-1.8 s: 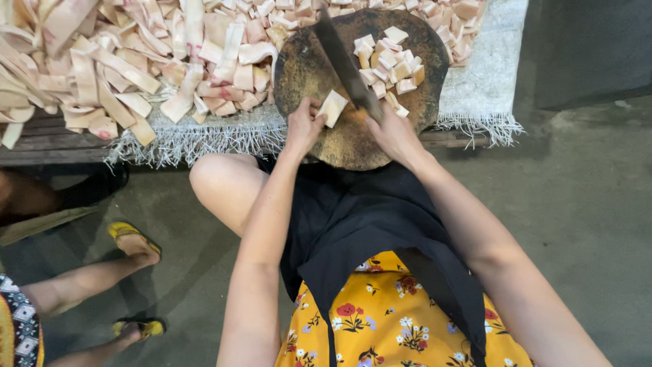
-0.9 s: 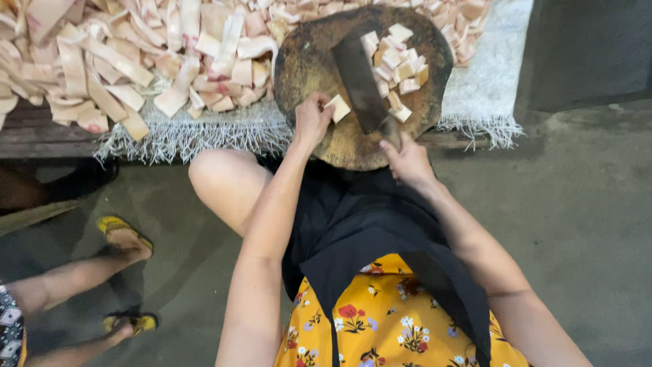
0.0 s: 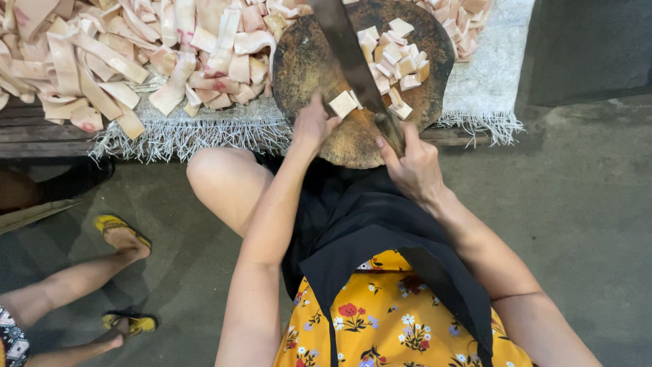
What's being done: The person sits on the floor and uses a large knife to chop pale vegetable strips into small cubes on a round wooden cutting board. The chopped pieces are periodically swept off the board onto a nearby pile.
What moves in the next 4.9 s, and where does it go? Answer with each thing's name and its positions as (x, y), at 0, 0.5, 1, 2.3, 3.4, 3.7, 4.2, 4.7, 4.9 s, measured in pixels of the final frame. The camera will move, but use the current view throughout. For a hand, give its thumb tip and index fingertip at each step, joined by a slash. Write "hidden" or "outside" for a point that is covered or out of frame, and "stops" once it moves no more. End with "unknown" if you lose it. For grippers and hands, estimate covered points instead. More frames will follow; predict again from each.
large cleaver knife: (351, 61) (332, 87) (385, 51) (448, 28) (421, 69) (421, 64) (424, 62) (423, 28) (412, 34)
short pale strip piece: (342, 104) (341, 102) (338, 91) hidden hidden hidden hidden hidden hidden
bunch of chopped pale cubes: (395, 59) (395, 59) (395, 59) outside hidden hidden hidden hidden hidden
pale strip with pink mark: (224, 40) (224, 40) (224, 40) (224, 40) (217, 20) (358, 78) (367, 72) (370, 80) (372, 81)
left hand: (340, 122)/(318, 89) (338, 113)/(329, 100) (339, 100)/(336, 82) outside (226, 28)/(221, 25) (356, 74)/(352, 64) (359, 87)/(352, 74) (341, 91)/(336, 85) (343, 90)/(340, 84)
right hand: (382, 141)/(394, 130) (359, 143)/(377, 136) (398, 122)/(411, 121) (435, 96)/(443, 97) (435, 132)/(447, 130) (426, 126)/(440, 123) (432, 124)/(441, 124) (431, 110)/(442, 100) (415, 107)/(429, 99)

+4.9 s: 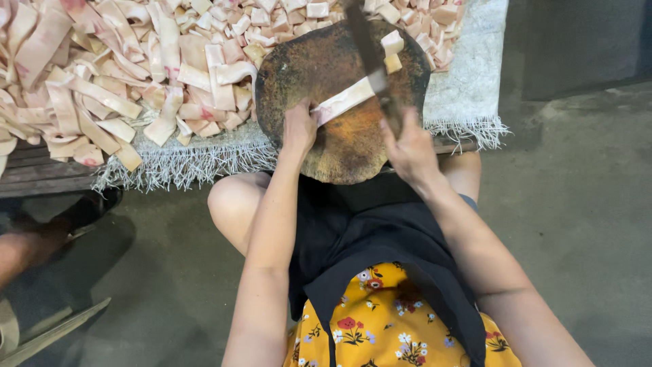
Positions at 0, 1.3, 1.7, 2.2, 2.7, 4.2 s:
large cleaver knife: (371, 56) (376, 53) (351, 68) (337, 87) (345, 63) (368, 88)
left hand: (318, 111)/(315, 105) (322, 107)/(318, 104) (322, 107)/(318, 104) (325, 107)/(320, 104) (322, 106)/(318, 96) (336, 100)/(337, 94)
right hand: (384, 125)/(398, 115) (388, 121)/(399, 115) (379, 131)/(390, 130) (363, 141)/(379, 135) (369, 129)/(382, 117) (390, 152)/(398, 153)

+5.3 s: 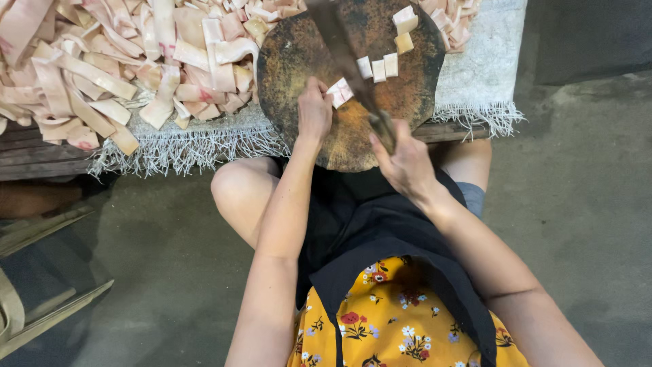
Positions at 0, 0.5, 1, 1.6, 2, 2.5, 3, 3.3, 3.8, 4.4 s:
large cleaver knife: (344, 56) (340, 55) (338, 116) (386, 57) (384, 54) (376, 58) (379, 48) (350, 68) (376, 44) (359, 56)
pale strip with pink mark: (339, 93) (332, 98) (324, 89) hidden hidden hidden hidden hidden hidden hidden
curved pale strip: (236, 50) (236, 50) (228, 53) (214, 46) (342, 80) (322, 97) (337, 95) (336, 98) (332, 97) (335, 101)
left hand: (329, 93)/(323, 89) (326, 94)/(323, 87) (219, 75)/(208, 56) (209, 50)/(192, 23) (328, 102)/(317, 58) (290, 101)/(289, 98) (313, 110)/(313, 100) (312, 110)/(312, 100) (312, 107)/(308, 102) (320, 105)/(315, 99)
right hand: (373, 138)/(387, 128) (364, 115)/(377, 114) (378, 162)/(394, 154) (403, 124)/(416, 122) (398, 122)/(411, 117) (396, 124)/(410, 122) (399, 119)/(411, 110) (377, 125)/(394, 117) (397, 109)/(407, 104) (387, 119)/(398, 117)

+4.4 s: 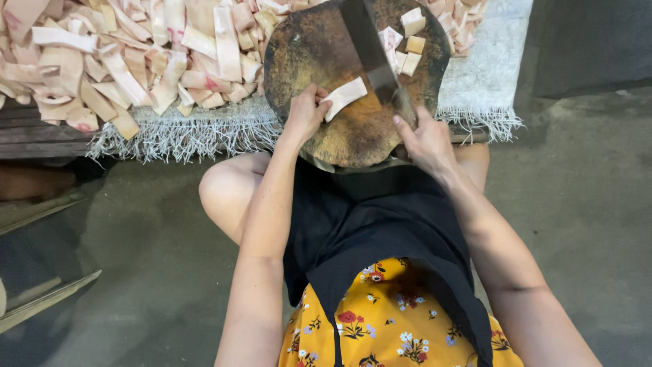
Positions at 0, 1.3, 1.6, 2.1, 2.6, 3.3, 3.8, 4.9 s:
large cleaver knife: (372, 53) (349, 64) (382, 55) (351, 71) (363, 48) (358, 48) (337, 77) (374, 60)
left hand: (329, 101)/(323, 94) (334, 97)/(326, 92) (333, 99)/(327, 94) (333, 99)/(325, 93) (335, 102)/(329, 96) (330, 93)/(327, 88) (333, 98)/(326, 95) (236, 55)/(232, 50)
right hand: (396, 117)/(407, 116) (378, 131)/(391, 128) (394, 122)/(399, 125) (375, 133)/(390, 131) (387, 122)/(401, 114) (384, 121)/(400, 115) (368, 136)/(381, 133) (393, 130)/(405, 127)

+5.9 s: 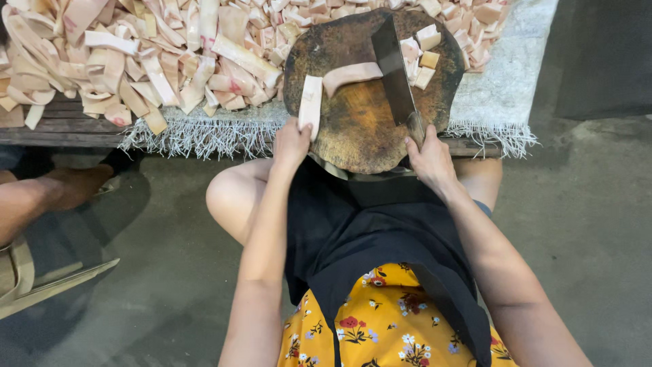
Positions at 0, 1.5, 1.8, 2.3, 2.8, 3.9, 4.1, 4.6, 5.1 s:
large cleaver knife: (395, 73) (366, 65) (316, 74) (377, 75) (413, 87) (370, 70) (385, 65) (364, 77) (407, 57)
long pinkish strip: (351, 74) (351, 74) (351, 74) (351, 74) (354, 61) (347, 101) (353, 101) (350, 102) (356, 103)
flat whitish strip: (310, 105) (323, 119) (325, 119) (309, 110) (291, 108) stops
left hand: (308, 121)/(295, 110) (315, 103)/(309, 88) (316, 110)/(307, 94) (315, 109)/(288, 80) (336, 81)/(338, 68) (326, 106)/(323, 101) (336, 111)/(334, 104) (324, 108)/(326, 102) (335, 110)/(335, 104)
right hand: (406, 136)/(423, 132) (383, 138)/(395, 127) (341, 129)/(356, 121) (397, 147)/(410, 137) (427, 148)/(441, 145) (390, 131)/(407, 129) (403, 130)/(415, 127) (390, 126)/(408, 119) (413, 126)/(427, 114)

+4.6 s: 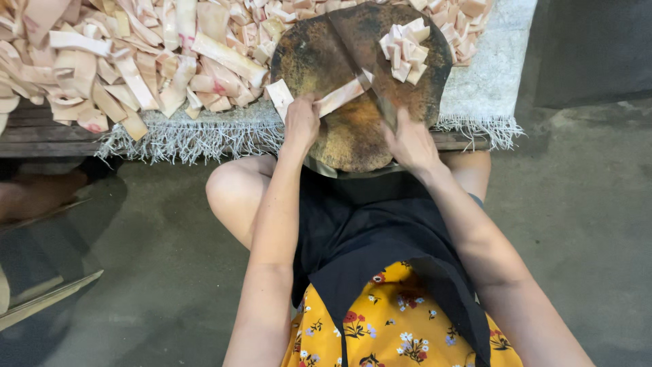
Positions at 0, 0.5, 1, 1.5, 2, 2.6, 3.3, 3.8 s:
large cleaver knife: (357, 69) (399, 47) (380, 57) (357, 76) (386, 50) (363, 54) (363, 64) (370, 98)
flat whitish strip: (282, 102) (282, 102) (282, 102) (282, 102) (282, 102) (282, 102) (289, 102) (297, 100)
left hand: (316, 102)/(318, 96) (327, 104)/(327, 98) (328, 104)/(325, 99) (330, 104)/(324, 97) (334, 102)/(329, 96) (331, 98)/(332, 95) (302, 89)/(294, 82) (310, 117)/(287, 109)
right hand: (384, 118)/(401, 110) (408, 116)/(421, 104) (401, 123)/(411, 122) (380, 133)/(396, 131) (394, 122)/(405, 114) (385, 129)/(397, 120) (384, 135)/(396, 129) (396, 151)/(412, 147)

